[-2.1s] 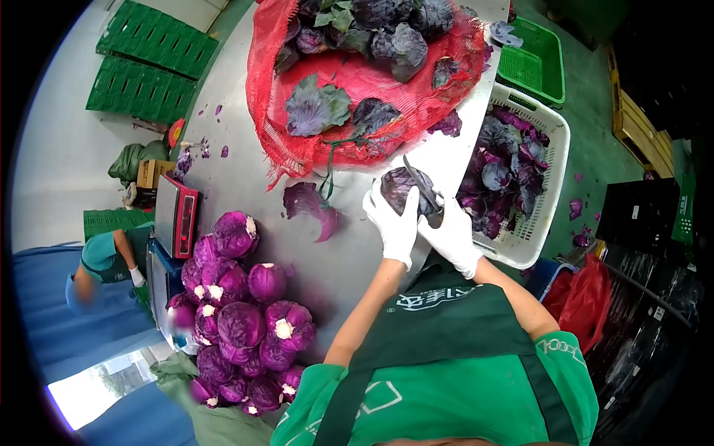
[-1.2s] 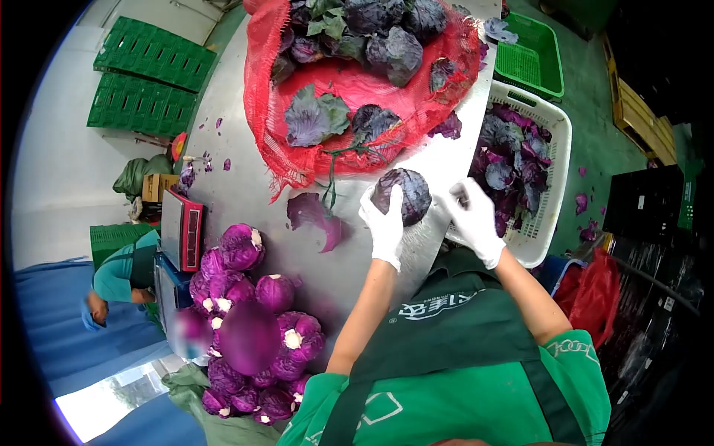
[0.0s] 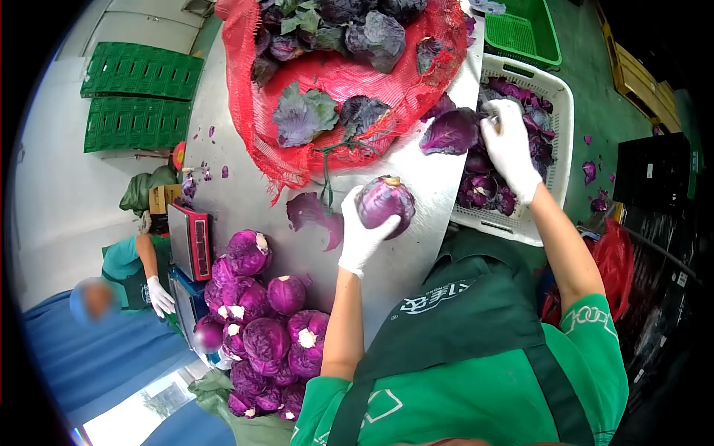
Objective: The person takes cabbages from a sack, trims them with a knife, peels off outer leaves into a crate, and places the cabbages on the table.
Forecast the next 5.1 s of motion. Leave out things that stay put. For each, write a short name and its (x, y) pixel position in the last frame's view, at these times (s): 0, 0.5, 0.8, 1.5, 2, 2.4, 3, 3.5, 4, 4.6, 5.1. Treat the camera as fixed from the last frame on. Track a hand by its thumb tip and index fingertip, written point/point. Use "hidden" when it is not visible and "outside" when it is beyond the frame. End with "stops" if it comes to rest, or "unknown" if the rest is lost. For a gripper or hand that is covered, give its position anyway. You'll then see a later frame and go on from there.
purple cabbage: (386, 206) (400, 197) (402, 202) (398, 209) (405, 212) (398, 220) (390, 221) stops
knife: (480, 116) (419, 194) (404, 178) (420, 165) (434, 154) (418, 176) (392, 213) (390, 195) (407, 161) (389, 216) (392, 198)
large purple cabbage leaf: (451, 132) (450, 128) (450, 128) (464, 111) hidden hidden hidden hidden hidden hidden hidden
left hand: (396, 217)/(360, 188) (420, 215)/(377, 180) (422, 220)/(378, 182) (401, 212)/(368, 195) (413, 216)/(378, 193) (404, 231)/(377, 202) (388, 221)/(361, 209) (394, 228)/(365, 211) (383, 229)/(356, 214) (396, 228)/(368, 214) (397, 221)/(367, 214)
right hand: (482, 119)/(486, 103) (438, 213)/(442, 207) (426, 197)/(424, 188) (441, 186)/(436, 167) (442, 163)/(441, 156) (417, 201)/(413, 187) (413, 226)/(404, 197) (415, 207)/(406, 179) (422, 178)/(421, 151) (413, 227)/(404, 200) (412, 208)/(406, 190)

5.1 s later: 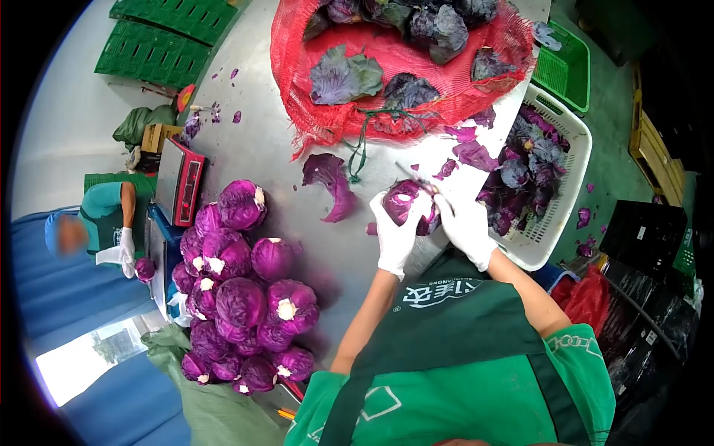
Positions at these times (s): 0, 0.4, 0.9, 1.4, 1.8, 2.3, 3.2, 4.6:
purple cabbage: (411, 207) (407, 213) (406, 209) (417, 217) (406, 222) (401, 216) (410, 214) (417, 211)
knife: (421, 182) (412, 188) (399, 198) (408, 190) (444, 128) (411, 158) (440, 150) (411, 171)
left hand: (421, 205)/(390, 191) (410, 213)/(382, 195) (411, 210)/(386, 189) (418, 221)/(399, 186) (405, 236)/(384, 197) (397, 227)/(379, 199) (420, 220)/(391, 195) (429, 226)/(399, 191)
right hand: (439, 197)/(436, 178) (446, 181)/(442, 165) (429, 200)/(417, 175) (420, 214)/(414, 187) (447, 148)/(454, 124) (418, 185)/(417, 178) (456, 165)/(453, 160) (436, 179)/(443, 176)

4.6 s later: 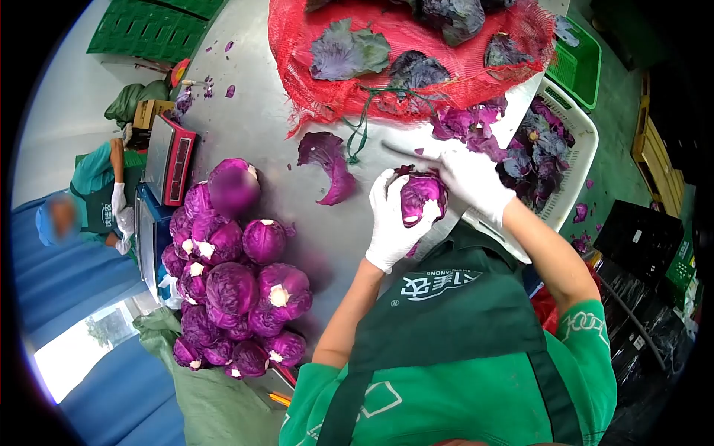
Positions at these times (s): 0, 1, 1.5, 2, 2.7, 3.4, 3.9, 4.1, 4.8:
purple cabbage: (421, 200) (412, 201) (394, 202) (397, 204) (399, 200) (398, 206) (396, 210) (400, 206) (391, 205)
knife: (416, 156) (436, 141) (415, 148) (443, 128) (399, 172) (401, 169) (410, 134) (385, 170) (424, 141)
left hand: (433, 216)/(403, 178) (432, 220)/(399, 178) (418, 221)/(366, 182) (423, 227)/(384, 182) (422, 206)/(393, 174) (410, 221)/(384, 180) (414, 226)/(367, 179) (417, 228)/(377, 178) (406, 214)/(357, 188)
right hand: (442, 167)/(450, 164) (446, 163)/(444, 153) (416, 184)/(430, 152) (448, 163)/(458, 138) (424, 184)/(423, 174) (408, 204)/(405, 164) (417, 155)/(423, 150) (389, 203)/(394, 171) (421, 167)/(430, 152)

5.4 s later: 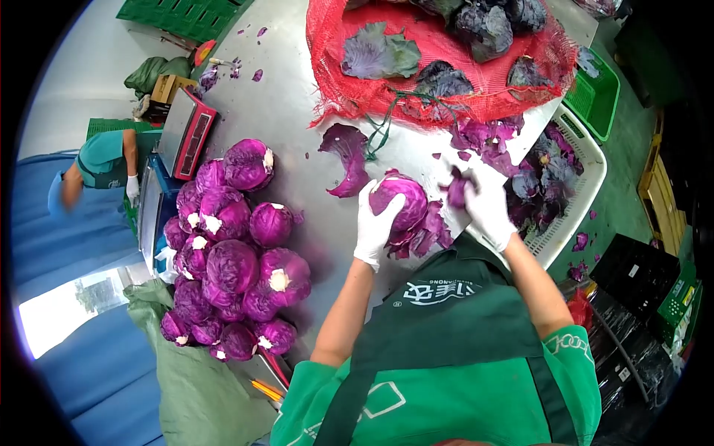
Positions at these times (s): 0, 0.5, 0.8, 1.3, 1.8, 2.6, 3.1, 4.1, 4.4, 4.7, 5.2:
purple cabbage: (398, 204) (415, 213) (418, 213) (417, 214) (413, 216) (413, 201) (414, 194) (417, 205) (419, 209) (399, 210) (390, 220)
knife: (455, 167) (441, 186) (431, 198) (423, 201) (470, 162) (426, 184) (413, 180) (419, 181) (442, 152) (424, 166) (394, 191)
left hand: (400, 197)/(376, 182) (429, 232)/(389, 185) (433, 237)/(395, 186) (435, 233)/(398, 186) (426, 233)/(386, 194) (431, 218)/(392, 169) (431, 212)/(397, 167) (419, 230)/(399, 177) (417, 235)/(406, 181) (413, 237)/(379, 186) (403, 234)/(375, 200)
right hand: (465, 183)/(464, 168) (435, 203)/(431, 187) (444, 221)/(446, 194) (438, 220)/(439, 190) (466, 173)/(464, 163) (442, 206)/(444, 176) (429, 196)/(434, 171) (419, 212)/(424, 176) (452, 162)/(453, 161) (417, 215)/(422, 171) (412, 209)/(413, 200)

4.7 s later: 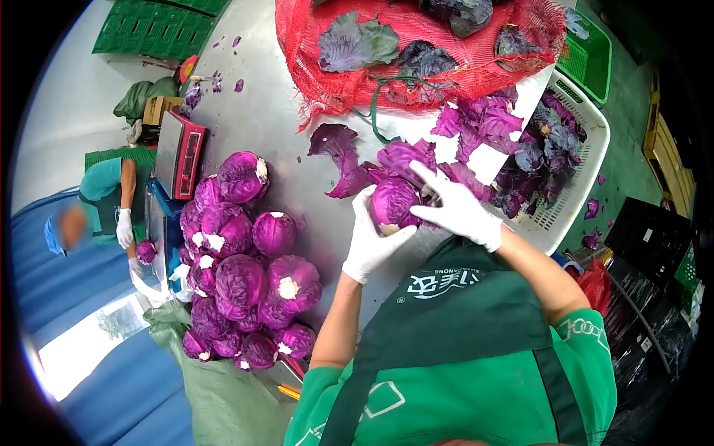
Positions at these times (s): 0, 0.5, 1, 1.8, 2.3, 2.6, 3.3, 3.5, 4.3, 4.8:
purple cabbage: (396, 205) (388, 216) (387, 221) (406, 226) (395, 204) (409, 209) (420, 204) (421, 205) (414, 212) (420, 213)
knife: (417, 156) (389, 186) (386, 176) (464, 124) (421, 178) (421, 177) (424, 200) (420, 190) (417, 206) (438, 162)
left hand: (413, 231)/(372, 183) (404, 229)/(371, 198) (403, 240)/(364, 206) (427, 248)/(387, 201) (358, 197)/(378, 180) (376, 202)/(405, 193) (439, 221)/(397, 182) (440, 219)/(399, 181) (430, 235)/(390, 191) (431, 240)/(397, 189)
right hand: (416, 208)/(415, 162) (410, 202)/(409, 192) (405, 190)/(406, 182) (468, 139)/(474, 142) (428, 211)/(421, 181) (415, 221)/(426, 176) (440, 219)/(440, 181) (436, 208)/(437, 174) (436, 219)/(435, 179) (443, 182)/(438, 166)

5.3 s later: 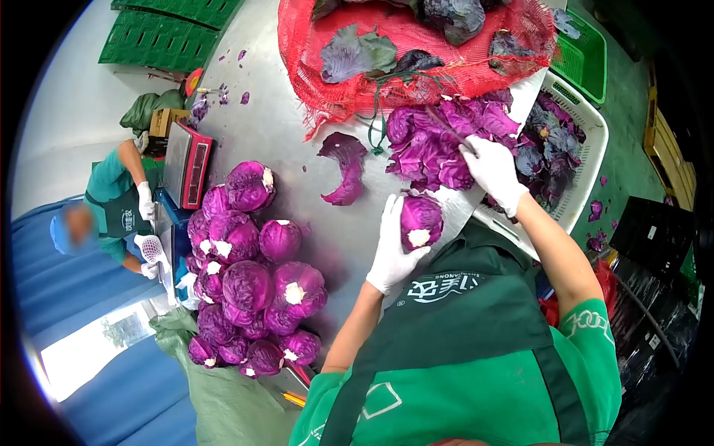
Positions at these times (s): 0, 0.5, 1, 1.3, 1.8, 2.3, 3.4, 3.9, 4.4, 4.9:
purple cabbage: (419, 222) (409, 231) (389, 236) (386, 224) (379, 232) (389, 235) (380, 239) (346, 241) (305, 268) (339, 261)
knife: (453, 132) (417, 200) (470, 131) (419, 204) (462, 147) (503, 90) hidden (316, 216) (285, 250) (289, 226)
left hand: (426, 248)/(399, 197) (422, 245)/(396, 207) (389, 239)/(375, 215) (379, 229)/(364, 203) (354, 230)/(363, 208) (350, 223)/(380, 205) (402, 260)/(384, 214) (375, 260)/(352, 220) (325, 279)/(311, 239) (370, 272)/(332, 236)
right hand: (462, 149)/(465, 142) (421, 225)/(421, 205) (457, 155)/(467, 140) (403, 225)/(410, 203) (391, 251)/(388, 206) (471, 114)/(468, 108) (377, 170)/(380, 165) (328, 247)/(330, 217) (306, 266)/(294, 243) (306, 250)/(305, 237)

